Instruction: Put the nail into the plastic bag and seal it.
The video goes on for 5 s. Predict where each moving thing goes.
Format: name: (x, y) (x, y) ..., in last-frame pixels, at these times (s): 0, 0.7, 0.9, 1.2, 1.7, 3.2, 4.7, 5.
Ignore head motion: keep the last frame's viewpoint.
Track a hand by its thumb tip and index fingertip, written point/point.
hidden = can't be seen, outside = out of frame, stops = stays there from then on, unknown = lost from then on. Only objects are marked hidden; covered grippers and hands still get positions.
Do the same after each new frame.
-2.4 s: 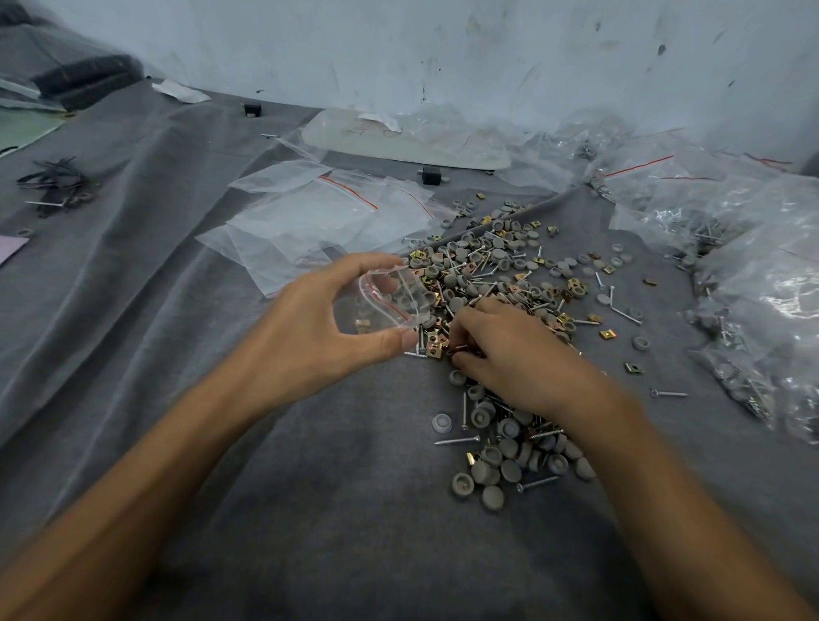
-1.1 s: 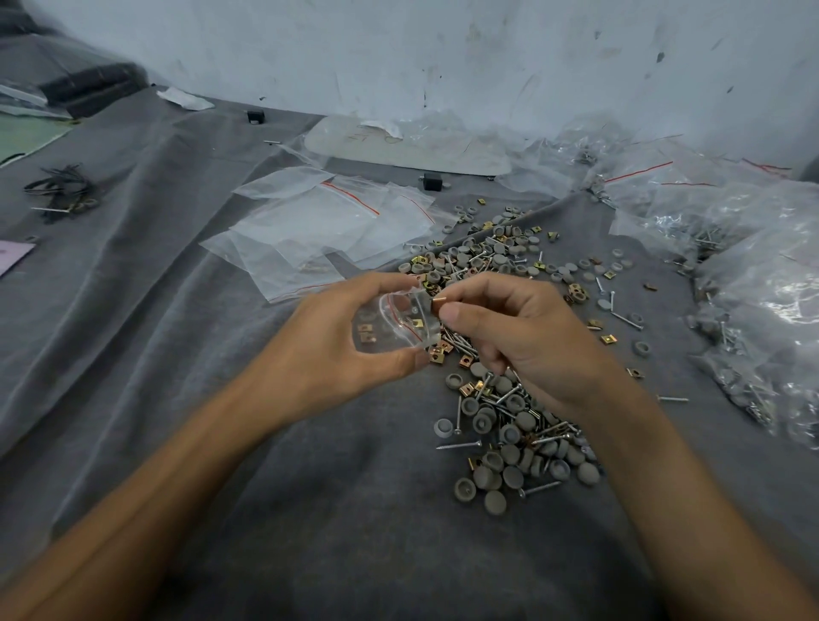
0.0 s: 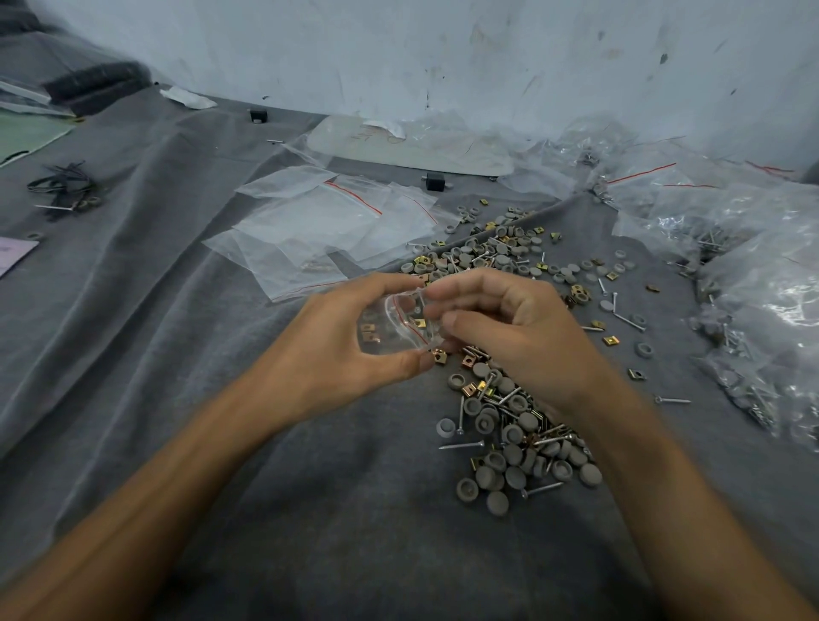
clear zip bag with hardware: (397, 321) (391, 312) (391, 312) (390, 313) (391, 312) (395, 321) (395, 321) (386, 306)
left hand: (438, 358)/(427, 283) (424, 353)/(418, 274) (426, 355)/(419, 277) (430, 353)/(423, 274) (426, 354)/(420, 272) (437, 359)/(426, 286) (431, 360)/(424, 288) (422, 344)/(410, 271)
right hand: (447, 320)/(429, 298) (441, 348)/(438, 338) (429, 350)/(431, 321) (433, 355)/(427, 340) (426, 378)/(425, 372) (432, 323)/(433, 317) (453, 308)/(453, 292) (466, 337)/(459, 333)

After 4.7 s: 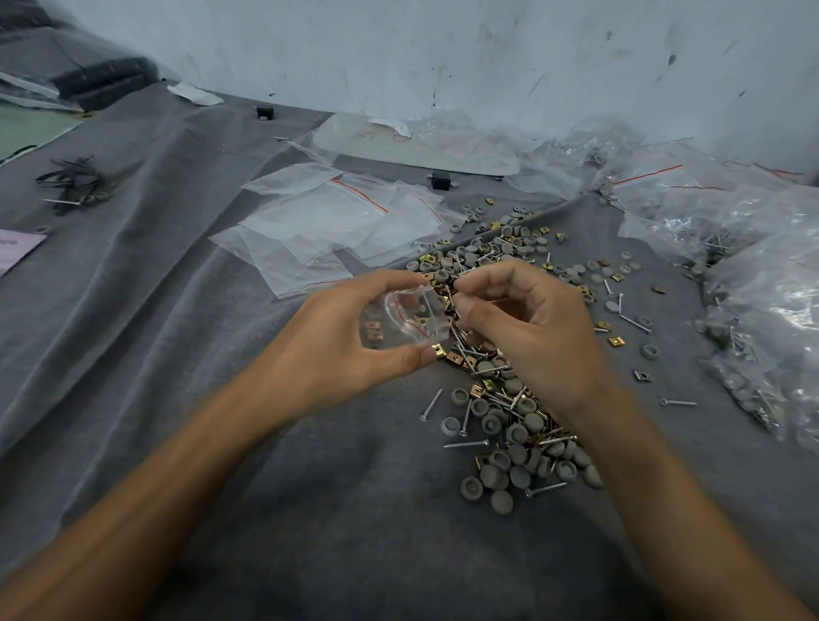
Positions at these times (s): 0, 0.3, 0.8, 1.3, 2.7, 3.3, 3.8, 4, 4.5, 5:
clear zip bag with hardware: (402, 319) (393, 303) (393, 306) (395, 306) (404, 320) stops
left hand: (437, 358)/(431, 286) (428, 341)/(417, 269) (426, 340)/(415, 266) (427, 339)/(417, 265) (443, 355)/(436, 286) stops
right hand: (460, 306)/(460, 290) (472, 336)/(465, 331) (449, 333)/(469, 333) (473, 332)/(483, 336) (453, 308)/(446, 313) (460, 316)/(459, 319) (453, 311)/(446, 310) (452, 297)/(447, 296) (466, 288)/(459, 274) (469, 307)/(442, 302)

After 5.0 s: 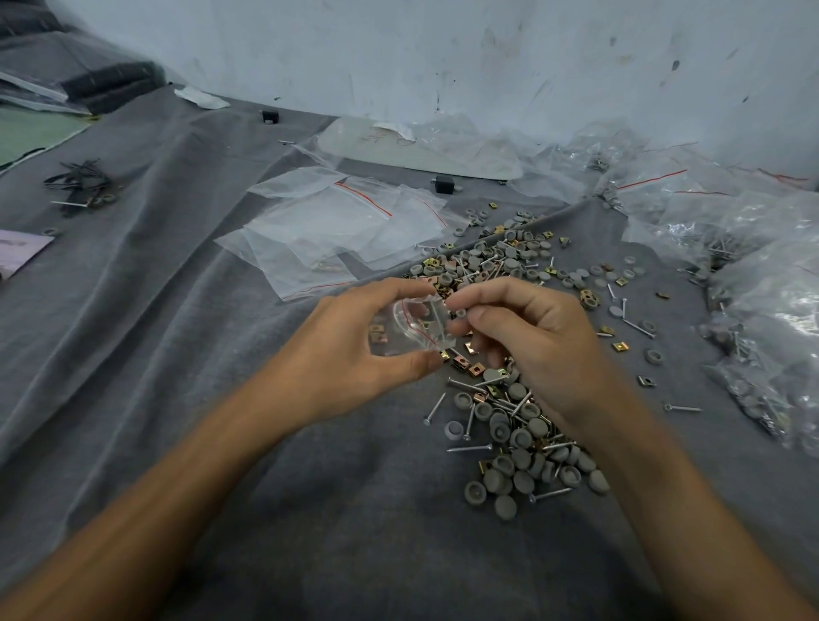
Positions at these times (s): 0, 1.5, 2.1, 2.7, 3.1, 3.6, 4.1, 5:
clear zip bag with hardware: (409, 325) (402, 314) (410, 323) (410, 324) (404, 325) (409, 322) (346, 305) (351, 317)
silver nail: hidden hidden hidden hidden hidden hidden (464, 343) (500, 278)
left hand: (446, 360)/(439, 291) (435, 348)/(427, 280) (441, 355)/(433, 287) (442, 357)/(434, 286) (445, 354)/(436, 288) (444, 355)/(434, 286) (374, 264)/(369, 228) (389, 284)/(394, 257)
right hand: (473, 311)/(447, 307) (480, 311)/(488, 323) (460, 323)/(452, 314) (476, 296)/(463, 299) (442, 327)/(439, 306) (434, 358)/(435, 353) (458, 321)/(454, 335) (526, 269)/(513, 270)

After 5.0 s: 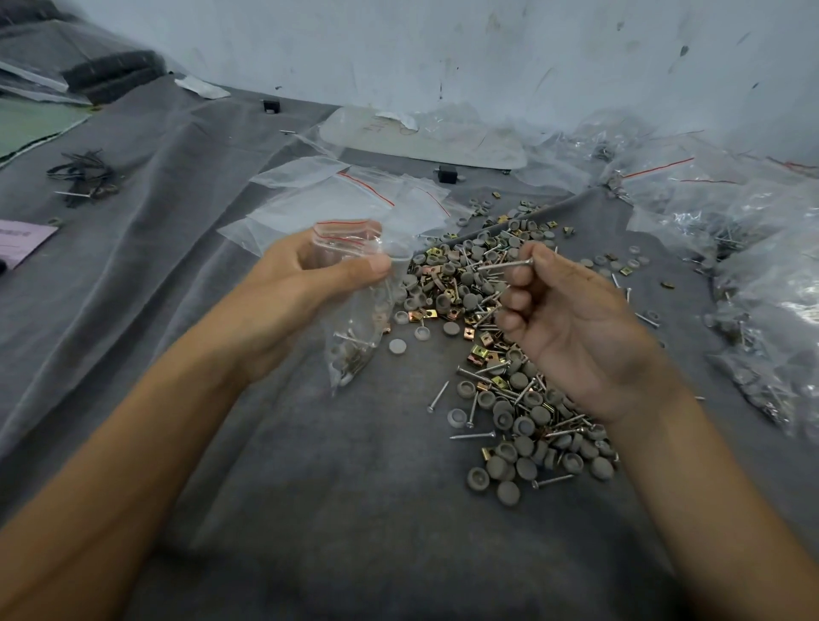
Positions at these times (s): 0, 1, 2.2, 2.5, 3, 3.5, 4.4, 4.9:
clear zip bag with hardware: (354, 305) (404, 304) (440, 339) (442, 341) (453, 336) (456, 320) (733, 269) hidden
left hand: (392, 271)/(397, 245) (447, 345)/(437, 245) (447, 287)/(450, 289) (451, 289)/(451, 289) (441, 281)/(439, 286) (414, 263)/(416, 267) (334, 261)/(364, 288) (341, 239)/(334, 212)
right hand: (530, 256)/(517, 256) (438, 323)/(430, 315) (451, 292)/(458, 291) (459, 294)/(467, 296) (478, 290)/(481, 292) (525, 274)/(527, 280) outside (678, 252)/(679, 237)

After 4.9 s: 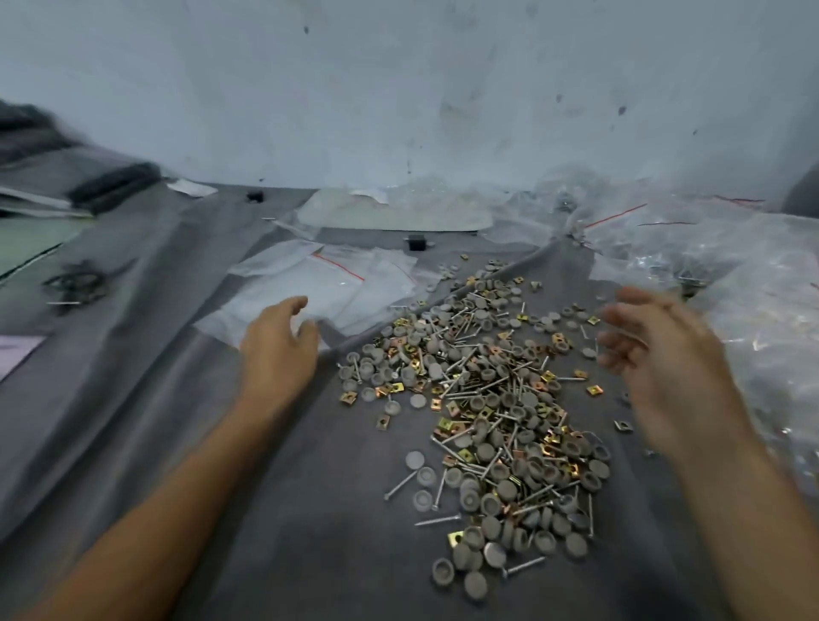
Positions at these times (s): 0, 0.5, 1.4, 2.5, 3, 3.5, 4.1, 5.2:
clear zip bag with red strip: hidden (288, 336) (412, 360) (403, 418) (388, 438) (380, 457) (388, 428) (387, 428)
left hand: (307, 321)/(301, 296) (292, 289)/(296, 297) (370, 398)/(347, 400) (379, 447)/(376, 356) (415, 554)/(402, 346) (411, 586)/(412, 370) (434, 524)/(414, 350) (435, 519)/(406, 346)
right hand: (618, 309)/(616, 295) (558, 327)/(545, 322) (475, 365)/(482, 364) (411, 463)/(393, 381) (378, 458)/(365, 424) (379, 492)/(364, 477) (476, 377)/(477, 352) (515, 360)/(507, 335)

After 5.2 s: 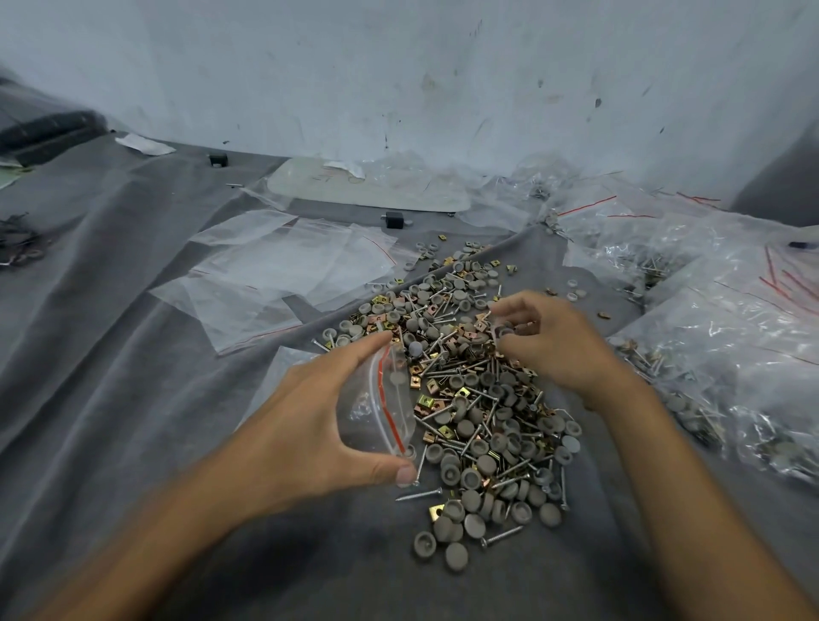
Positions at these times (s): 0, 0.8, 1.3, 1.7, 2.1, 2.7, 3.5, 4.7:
clear zip bag with red strip: (375, 403) (374, 400) (375, 399) (375, 399) (375, 398) (365, 376) (366, 381) (372, 388)
grey plastic caps: (503, 333) (417, 388) (410, 380) (414, 376) (403, 385) hidden hidden hidden
grey plastic cap: hidden hidden hidden hidden hidden hidden (443, 432) (417, 370)
left hand: (425, 493)/(394, 321) (428, 473)/(391, 315) (429, 470)/(392, 314) (431, 467)/(405, 314) (430, 469)/(402, 315) (416, 456)/(383, 299) (420, 451)/(386, 306) (424, 454)/(390, 312)
right hand: (496, 340)/(489, 315) (412, 407)/(399, 378) (412, 400)/(403, 379) (415, 391)/(388, 325) (418, 375)/(391, 330) (438, 442)/(433, 417) (431, 439)/(416, 417) (387, 394)/(412, 366)

